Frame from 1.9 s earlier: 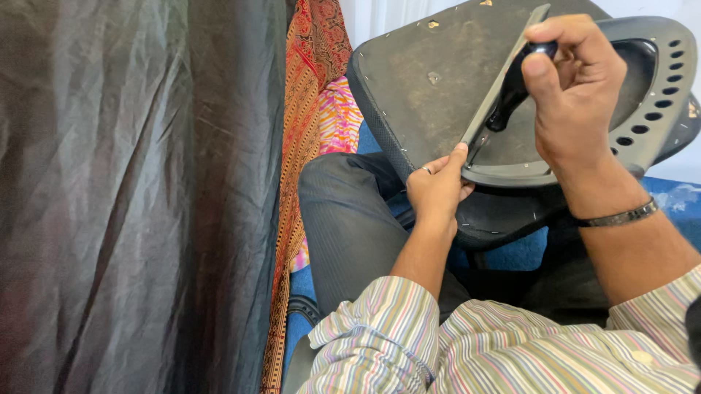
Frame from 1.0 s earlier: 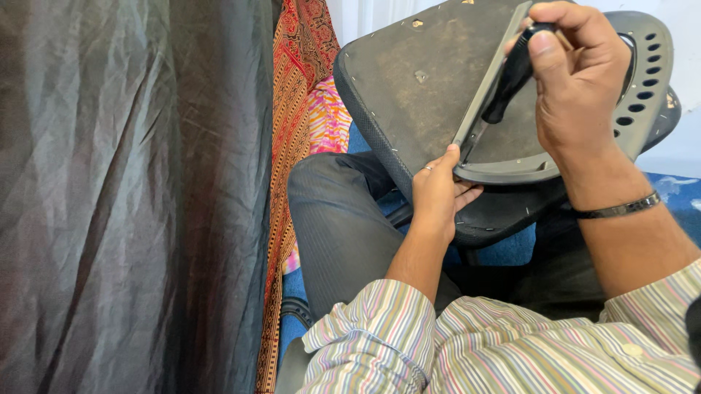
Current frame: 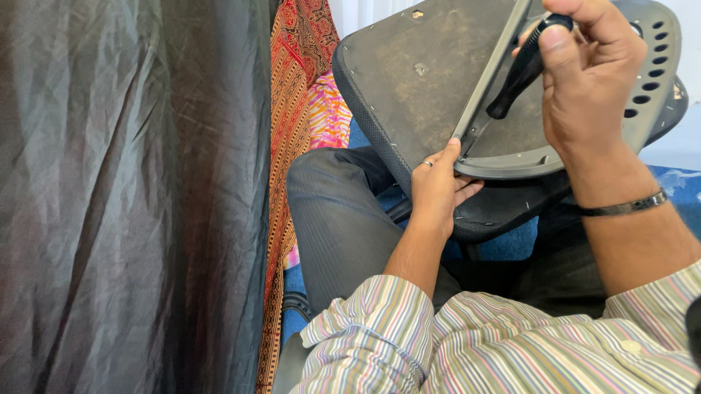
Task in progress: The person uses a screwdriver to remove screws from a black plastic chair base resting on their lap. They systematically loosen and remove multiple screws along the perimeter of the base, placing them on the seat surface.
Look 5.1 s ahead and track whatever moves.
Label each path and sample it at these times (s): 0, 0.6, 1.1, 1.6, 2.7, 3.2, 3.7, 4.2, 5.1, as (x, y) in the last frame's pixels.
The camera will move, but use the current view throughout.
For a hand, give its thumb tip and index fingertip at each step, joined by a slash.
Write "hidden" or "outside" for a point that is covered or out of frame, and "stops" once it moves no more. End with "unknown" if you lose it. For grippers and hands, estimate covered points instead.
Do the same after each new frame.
black-handled screwdriver: (515, 84) (518, 80) (559, 64) (605, 58) (685, 63) (676, 57) (617, 58) (563, 75) (564, 77)
black plastic armrest frame with holes: (563, 100) (563, 99) (568, 98) (562, 99) (564, 100) (569, 100) (550, 95) (546, 91) (544, 91)
small metal screw: hidden (464, 157) (486, 143) (511, 130) hidden (516, 127) stops
left hand: (452, 140)/(464, 151) (453, 140)/(465, 151) (459, 136)/(469, 148) (484, 142)/(474, 116) (572, 131)/(553, 131) (538, 153)/(561, 194) (526, 152)/(511, 154) (511, 156)/(501, 154) (513, 155)/(500, 160)
right hand: (560, 28)/(549, 15) (572, 25)/(551, 16) (632, 6)/(606, 5) outside outside outside outside (609, 23)/(616, 8) (617, 15)/(625, 4)

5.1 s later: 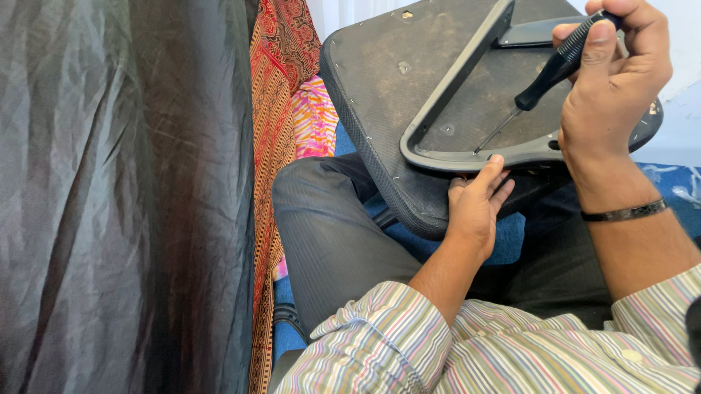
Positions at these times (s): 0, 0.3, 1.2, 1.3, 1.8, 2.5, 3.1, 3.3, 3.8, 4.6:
black-handled screwdriver: (543, 82) (522, 85) (520, 84) (525, 83) (528, 83) (535, 85) (524, 87) (520, 85) (522, 87) (527, 85)
left hand: (498, 159)/(487, 163) (494, 160)/(483, 161) (497, 162)/(484, 162) (497, 162)/(484, 162) (495, 161)/(484, 162) (493, 161)/(486, 160) (447, 151)/(476, 156) (442, 151)/(476, 155) (445, 151)/(475, 155) (450, 149)/(481, 156)
right hand: (591, 23)/(598, 12) (546, 48)/(563, 20) (581, 29)/(557, 21) (596, 27)/(566, 26) (608, 25)/(577, 24) (607, 28)/(584, 32) (574, 32)/(563, 27) (579, 36)/(557, 31) (559, 36)/(557, 25) (576, 33)/(579, 21)

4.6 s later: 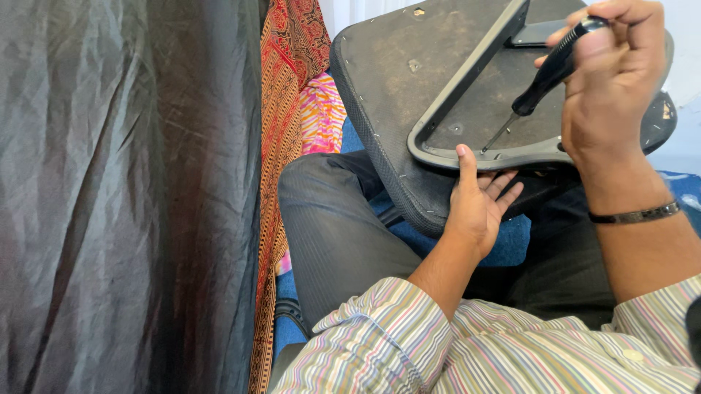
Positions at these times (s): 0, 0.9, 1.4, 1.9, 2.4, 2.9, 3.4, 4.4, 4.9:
black-handled screwdriver: (540, 85) (545, 81) (537, 104) (500, 128) (523, 106) (548, 88) (574, 126) (589, 67) (568, 78)
black plastic armrest frame with holes: (537, 93) (537, 93) (535, 96) (536, 95) (537, 94) (538, 93) (534, 98) (518, 101) (516, 100)
small metal screw: (483, 151) (483, 151) (482, 152) (480, 153) (500, 128) stops
left hand: (458, 149)/(489, 157) (458, 150)/(489, 158) (457, 150)/(488, 157) (458, 150)/(490, 153) (459, 148)/(488, 157) (486, 149)/(491, 158) (475, 144)/(481, 150) (518, 177)/(481, 158) (519, 176)/(483, 154)
right hand: (593, 34)/(595, 21) (576, 38)/(592, 13) (505, 113)/(505, 102) (484, 152)/(486, 142) (505, 129)/(506, 116) (525, 107)/(531, 101) (553, 154)/(549, 146) (624, 12)/(621, 6) (589, 34)/(598, 8)

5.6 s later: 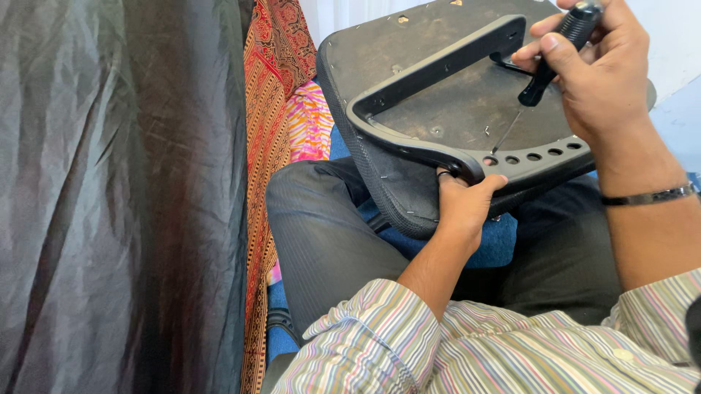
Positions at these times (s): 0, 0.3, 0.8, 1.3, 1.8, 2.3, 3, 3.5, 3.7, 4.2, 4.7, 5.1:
black-handled screwdriver: (541, 79) (527, 79) (537, 78) (522, 82) (523, 86) (538, 84) (545, 83) (533, 87) (527, 87) (529, 83) (535, 85) (538, 81)
left hand: (503, 178)/(465, 156) (501, 178)/(464, 155) (502, 179)/(466, 159) (502, 181)/(464, 159) (503, 181)/(464, 158) (500, 180)/(463, 158) (498, 184)/(485, 165) stops
right hand: (546, 36)/(558, 4) (514, 56)/(539, 4) (531, 58)/(567, 27) (519, 49)/(540, 19) (558, 40)/(549, 26) (620, 19)/(591, 21) (607, 27)/(597, 18) (574, 25)/(567, 22) (591, 28)/(569, 28) (564, 31)/(558, 22) (586, 22)/(566, 22) (606, 13)/(578, 11)

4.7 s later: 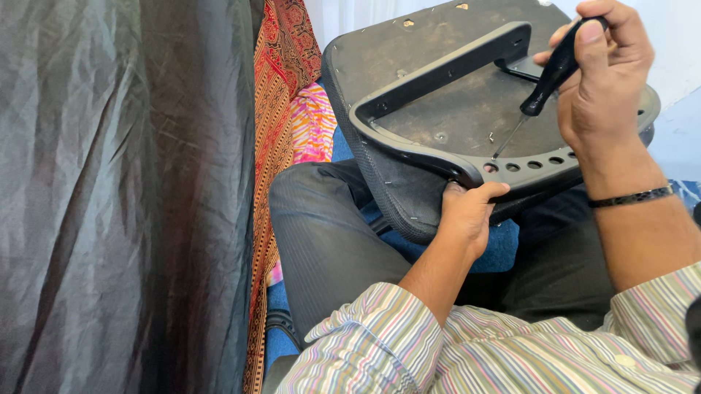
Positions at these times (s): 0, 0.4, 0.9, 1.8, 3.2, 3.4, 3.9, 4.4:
black-handled screwdriver: (543, 90) (546, 86) (549, 86) (547, 87) (590, 54) (546, 98) (514, 139) (554, 132)
right hand: (597, 29)/(576, 28) (617, 20)/(588, 18) (621, 26)/(592, 28) (592, 32)/(590, 22) outside/(607, 24) (519, 109)/(510, 107) (498, 158)/(500, 158) (521, 110)/(509, 79)

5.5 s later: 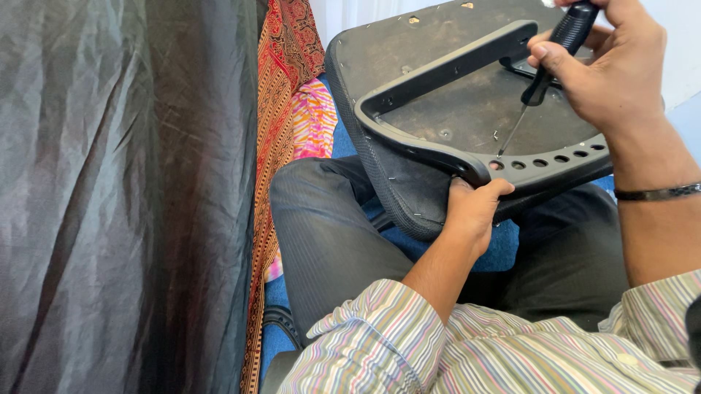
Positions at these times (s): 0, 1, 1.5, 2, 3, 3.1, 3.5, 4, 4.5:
black-handled screwdriver: (542, 79) (549, 81) (553, 79) (606, 72) (529, 128) (535, 114) (546, 99) (588, 139) (572, 146)
black plastic armrest frame with holes: (506, 108) (505, 110) (505, 108) (505, 109) (506, 110) (506, 110) (505, 110) (517, 117) (498, 117)
small metal screw: (499, 154) (502, 155) (501, 154) (503, 151) (506, 147) (510, 133) (498, 143) stops
left hand: (510, 185)/(496, 165) (513, 181)/(495, 164) (512, 181)/(492, 160) (513, 182)/(494, 162) (516, 183)/(499, 164) (515, 183)/(499, 162) (514, 183)/(495, 165) (506, 182)/(496, 167) (461, 146)/(444, 137)
right hand: (539, 46)/(560, 9) (596, 24)/(590, 4) (604, 26)/(598, 10) (625, 4)/(614, 13) (516, 148)/(518, 143) (517, 134)/(521, 125) (523, 116)/(529, 112) (569, 163)/(563, 162) (541, 190)/(541, 163)

